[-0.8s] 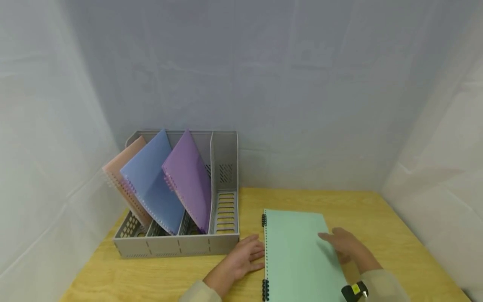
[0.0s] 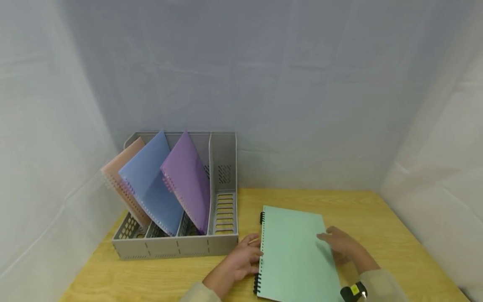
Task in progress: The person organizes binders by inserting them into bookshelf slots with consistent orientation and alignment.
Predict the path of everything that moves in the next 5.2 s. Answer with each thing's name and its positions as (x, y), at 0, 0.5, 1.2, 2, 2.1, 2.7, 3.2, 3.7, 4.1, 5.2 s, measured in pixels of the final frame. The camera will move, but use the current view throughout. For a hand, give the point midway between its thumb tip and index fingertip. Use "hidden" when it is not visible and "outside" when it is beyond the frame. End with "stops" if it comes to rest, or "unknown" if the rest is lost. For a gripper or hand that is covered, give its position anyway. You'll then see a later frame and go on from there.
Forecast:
mint green spiral notebook: (297, 253) (293, 254) (292, 248) (290, 244) (289, 244) (282, 240) (273, 238) (260, 236) (255, 235) hidden
left hand: (254, 240) (253, 239) (254, 241) (251, 238) (251, 237) (246, 233) (242, 235) (230, 234) (225, 231) unknown
right hand: (314, 230) (314, 238) (315, 238) (310, 230) (309, 229) (304, 225) (297, 223) (286, 221) (283, 220) unknown

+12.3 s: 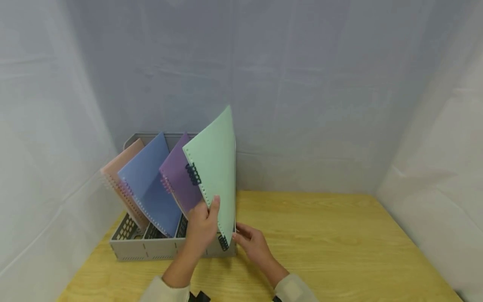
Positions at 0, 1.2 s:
mint green spiral notebook: (216, 172) (220, 162)
left hand: (213, 201) (218, 191)

